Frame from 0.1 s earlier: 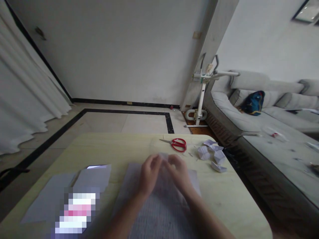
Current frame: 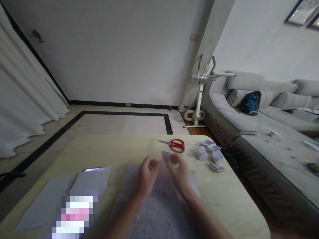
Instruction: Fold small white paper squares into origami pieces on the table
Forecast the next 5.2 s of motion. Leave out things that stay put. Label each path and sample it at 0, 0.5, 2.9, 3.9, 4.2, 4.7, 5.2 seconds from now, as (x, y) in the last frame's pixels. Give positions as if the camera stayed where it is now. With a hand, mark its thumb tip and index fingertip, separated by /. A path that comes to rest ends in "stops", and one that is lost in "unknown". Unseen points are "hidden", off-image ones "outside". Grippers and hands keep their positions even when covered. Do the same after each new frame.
small white folded paper square: (166, 157) (162, 164) (166, 162) (161, 171) (159, 172) (165, 173) (165, 168)
left hand: (162, 161)/(159, 164) (160, 160)/(161, 162) (166, 208)/(164, 191) (159, 166)/(162, 165) (154, 159)/(161, 163) (164, 166)/(166, 168) (164, 166)/(167, 166)
right hand: (168, 160)/(167, 162) (168, 161)/(166, 158) (172, 159)/(171, 162) (168, 166)/(167, 168) (167, 166)/(166, 169) (167, 166)/(166, 170) (167, 164)/(165, 167)

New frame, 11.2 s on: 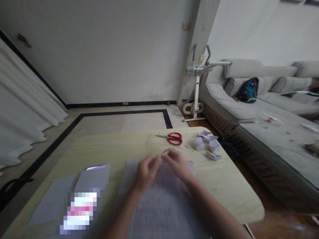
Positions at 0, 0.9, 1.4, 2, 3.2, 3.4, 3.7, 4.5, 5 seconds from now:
small white folded paper square: (162, 160) (158, 160) (159, 159) (162, 158) (160, 161) (162, 161) (161, 157) (154, 161) (157, 159)
left hand: (160, 160)/(162, 161) (157, 158)/(156, 164) (156, 157)/(157, 163) (159, 159)/(159, 167) (159, 158)/(161, 156) (160, 157)/(162, 154) (160, 158)/(160, 156) (159, 160)/(156, 158) (161, 161)/(161, 165)

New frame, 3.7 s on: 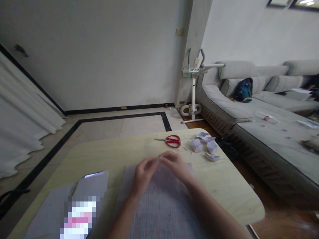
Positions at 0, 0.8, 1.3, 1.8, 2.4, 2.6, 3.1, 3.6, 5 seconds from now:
small white folded paper square: (159, 161) (153, 165) (156, 163) (156, 162) (156, 162) (155, 161) (155, 162) (157, 160) (154, 162)
left hand: (159, 162)/(159, 160) (157, 164)/(155, 162) (160, 165)/(160, 169) (161, 164)/(161, 170) (159, 165)/(159, 167) stops
right hand: (159, 158)/(159, 160) (159, 160)/(160, 163) (160, 160)/(165, 167) (159, 160)/(164, 166) (159, 162)/(163, 166) (159, 161)/(163, 165) (159, 163)/(162, 166) (160, 161)/(165, 164) (158, 164)/(162, 166)

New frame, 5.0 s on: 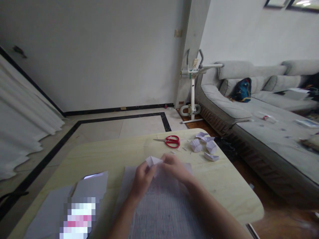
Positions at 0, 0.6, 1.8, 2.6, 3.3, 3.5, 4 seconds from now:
small white folded paper square: (154, 162) (155, 162) (152, 166) (160, 158) (158, 176) (155, 163) (158, 159)
left hand: (157, 164)/(158, 165) (158, 165)/(158, 165) (155, 163)/(154, 167) (142, 157)/(148, 164) (153, 161)/(157, 167) (153, 156)/(153, 164) (154, 155)/(155, 162)
right hand: (158, 164)/(162, 166) (159, 164)/(163, 167) (157, 165)/(161, 169) (164, 154)/(169, 161) (158, 165)/(162, 171) (158, 156)/(162, 161) (158, 153)/(162, 159)

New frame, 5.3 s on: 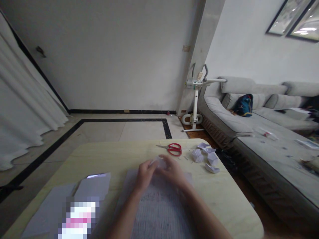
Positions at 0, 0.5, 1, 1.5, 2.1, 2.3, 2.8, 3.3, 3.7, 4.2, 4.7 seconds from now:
right hand: (158, 169)/(158, 156) (159, 168)/(160, 155) (160, 164)/(163, 163) (159, 167)/(160, 170) (159, 166)/(160, 170) (158, 166)/(160, 171) (159, 171)/(159, 158) (158, 170)/(158, 159) (159, 165)/(159, 165) (164, 160)/(163, 163) (162, 161)/(162, 163)

